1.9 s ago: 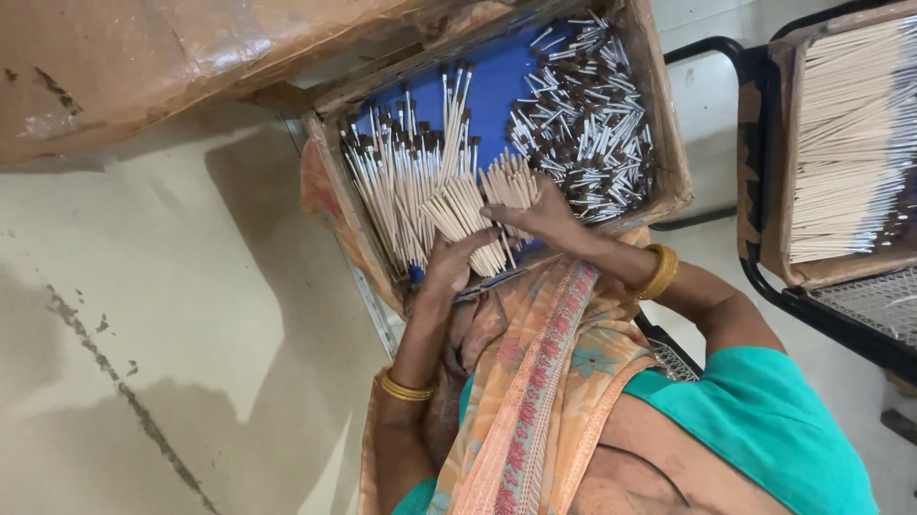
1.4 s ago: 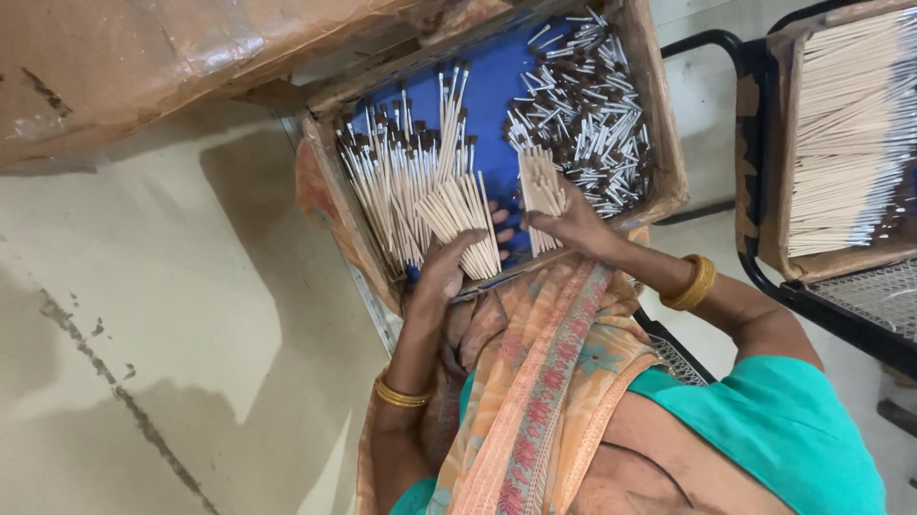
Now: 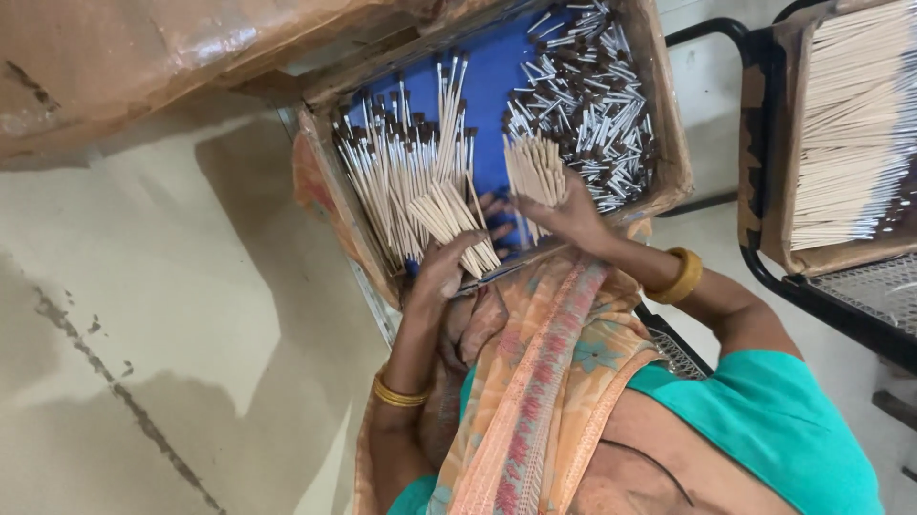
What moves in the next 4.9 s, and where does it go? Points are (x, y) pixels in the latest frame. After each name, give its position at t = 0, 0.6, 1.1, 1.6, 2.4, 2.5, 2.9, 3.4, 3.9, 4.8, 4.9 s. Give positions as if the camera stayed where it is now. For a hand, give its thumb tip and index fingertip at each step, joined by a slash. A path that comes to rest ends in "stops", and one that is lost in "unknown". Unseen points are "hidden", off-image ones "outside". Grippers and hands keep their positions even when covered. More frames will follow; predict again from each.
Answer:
bundle of wooden sticks: (536, 177) (513, 242) (506, 187) (507, 254) (514, 178) (527, 180) (512, 252) (526, 249) (529, 186) (510, 189) (534, 185)
fanned bunch of wooden sticks: (453, 225) (452, 221) (456, 231) (445, 226) (460, 228) (456, 228) (452, 222) (449, 223) (465, 228) (462, 242) (457, 239)
right hand: (512, 206)/(503, 186) (523, 236)/(492, 225) (492, 212)/(490, 195) (506, 253)/(491, 218) (499, 207)/(495, 183) (511, 212)/(506, 180) (516, 248)/(490, 238) (512, 241)/(500, 233) (512, 213)/(500, 182) (496, 221)/(498, 193) (513, 220)/(513, 186)

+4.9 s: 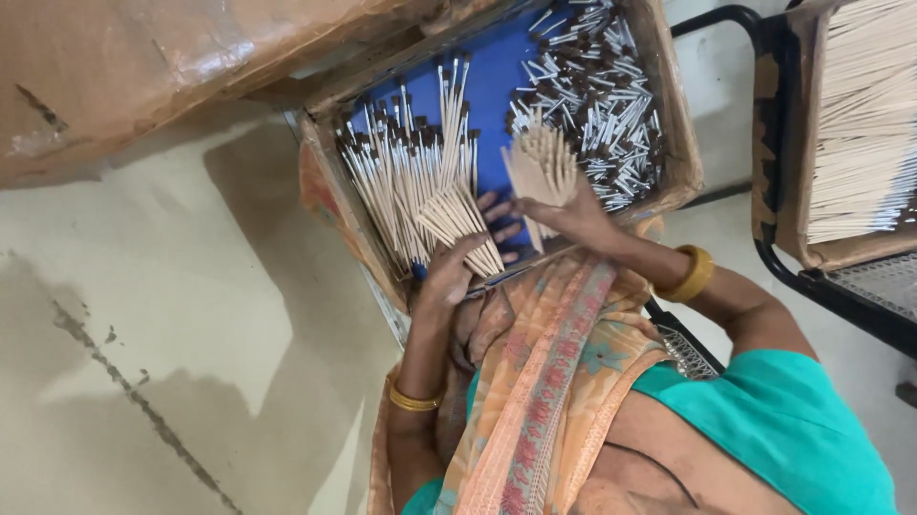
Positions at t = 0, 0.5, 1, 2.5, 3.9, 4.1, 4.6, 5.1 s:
bundle of wooden sticks: (542, 175) (517, 263) (541, 200) (516, 248) (502, 262) (510, 247) (505, 174) (508, 238)
left hand: (490, 235)/(487, 193) (481, 238)/(487, 210) (484, 228)/(489, 183) (484, 237)/(495, 182) (481, 244)/(490, 215) (480, 246)/(487, 194) (491, 217)/(496, 181) (499, 163)/(524, 140)
right hand: (519, 211)/(520, 176) (518, 252)/(498, 228) (519, 221)/(510, 199) (516, 221)/(496, 218) (509, 250)/(481, 242) (512, 239)/(499, 215) (495, 212)/(499, 169) (512, 226)/(496, 216)

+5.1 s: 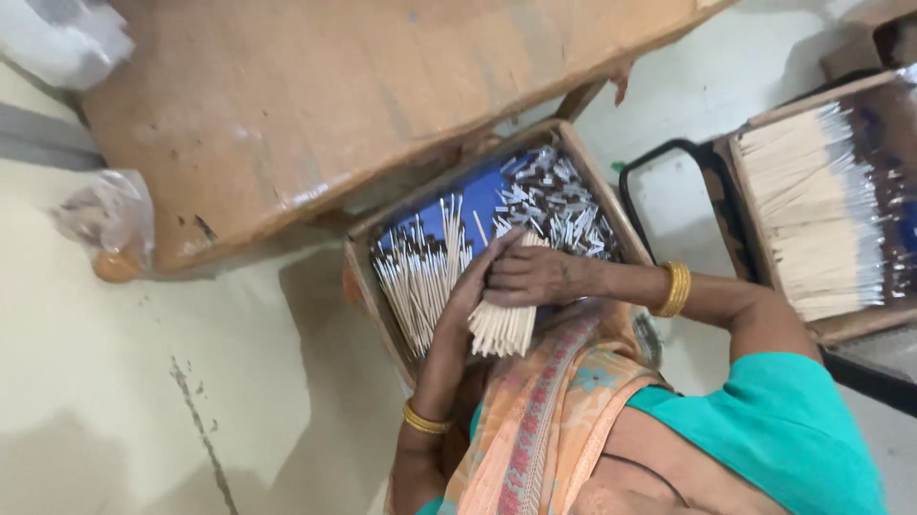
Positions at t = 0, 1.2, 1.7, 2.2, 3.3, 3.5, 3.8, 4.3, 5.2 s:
bundle of wooden sticks: (507, 303) (480, 2) (431, 51) (443, 70) outside outside outside outside outside
left hand: (494, 247)/(514, 231) (539, 28)/outside (540, 37)/outside unknown
right hand: (507, 291)/(490, 281) (473, 92)/(445, 5) (440, 130)/(419, 85) (467, 140)/(446, 39) outside outside outside outside outside

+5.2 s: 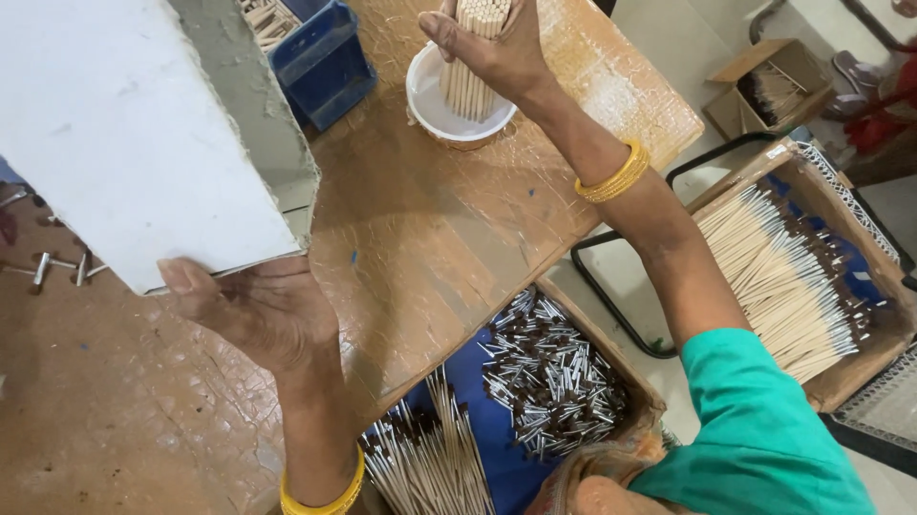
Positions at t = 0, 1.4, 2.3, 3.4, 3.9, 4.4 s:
bundle of wooden sticks: (476, 54) (624, 34) (718, 118) (643, 167) (704, 151) (574, 339)
white cardboard box cover: (150, 129) (433, 74) (403, 90) stops
left hand: (181, 282)/(160, 220) (467, 215)/(356, 146) (460, 221)/(380, 152) (455, 220)/(371, 159) (448, 220)/(359, 160) (527, 397)/(547, 369)
right hand: (428, 21)/(435, 30) outside (650, 159)/(656, 149) (608, 155)/(631, 130) (694, 130)/(717, 134) (594, 335)/(581, 326)

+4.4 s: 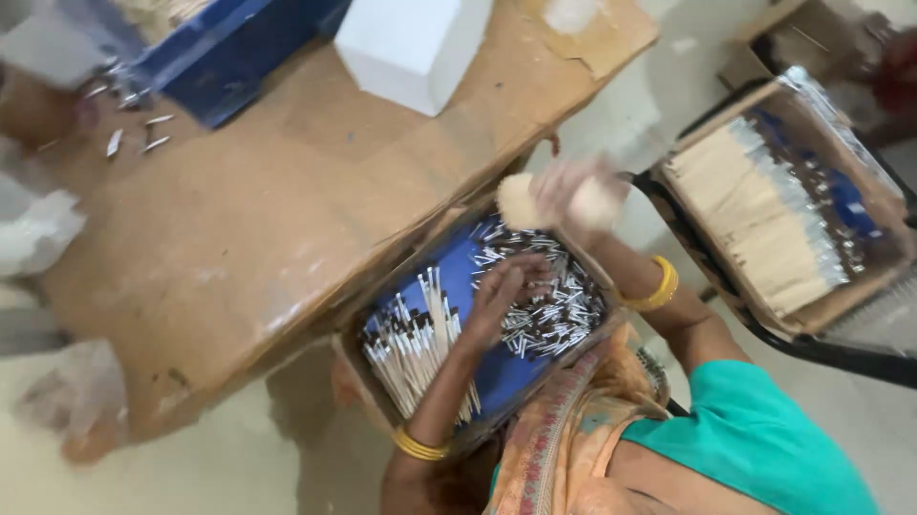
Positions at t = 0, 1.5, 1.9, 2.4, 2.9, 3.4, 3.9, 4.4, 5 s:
bundle of wooden sticks: (559, 202) (407, 334) (416, 345) (409, 352) (408, 348) (427, 356) (414, 361) (397, 361) (458, 359)
small paintbrush: hidden hidden hidden hidden hidden hidden hidden (430, 349) (455, 319)
left hand: (517, 271)/(539, 258) (440, 338)/(428, 326) (448, 345)/(440, 337) (441, 349)/(436, 340) (445, 353)/(442, 340) (449, 359)/(424, 357) (443, 358)/(429, 349) (432, 357)/(428, 349) (474, 352)/(454, 339)
right hand: (577, 196)/(566, 191) (457, 270)/(448, 257) (457, 240)/(448, 232) (442, 245)/(443, 242) (445, 273)/(445, 279) (429, 231)/(447, 230) (448, 227)/(434, 228) (423, 259)/(425, 257) (451, 292)/(457, 297)

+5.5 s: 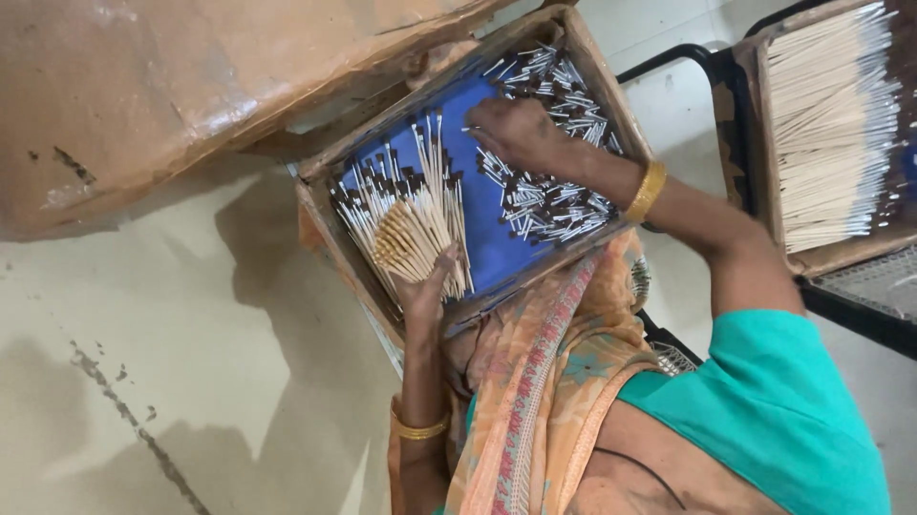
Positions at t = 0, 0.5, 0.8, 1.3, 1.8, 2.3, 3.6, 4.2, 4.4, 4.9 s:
bundle of wooden sticks: (411, 243) (422, 239) (490, 255) (418, 254) (411, 236) (407, 234) (410, 269) (424, 250) (431, 246) (424, 237)
small paintbrush: hidden hidden hidden hidden hidden (447, 254) (484, 238) stops
left hand: (448, 253)/(400, 230) (470, 248)/(465, 237) (491, 244)/(474, 234) (454, 262)/(409, 256) (452, 238)/(440, 226) (450, 237)/(444, 226) (447, 272)/(429, 260) (469, 261)/(465, 248) (475, 262)/(470, 247) (446, 252)/(432, 239)
right hand: (473, 135)/(472, 123) (484, 169)/(485, 170) (482, 186)/(485, 191) (507, 75)/(500, 66) (501, 111)/(486, 104) (521, 127)/(506, 114) (456, 100)/(439, 75) (477, 164)/(472, 164) (482, 174)/(479, 173) (474, 119)/(480, 99)

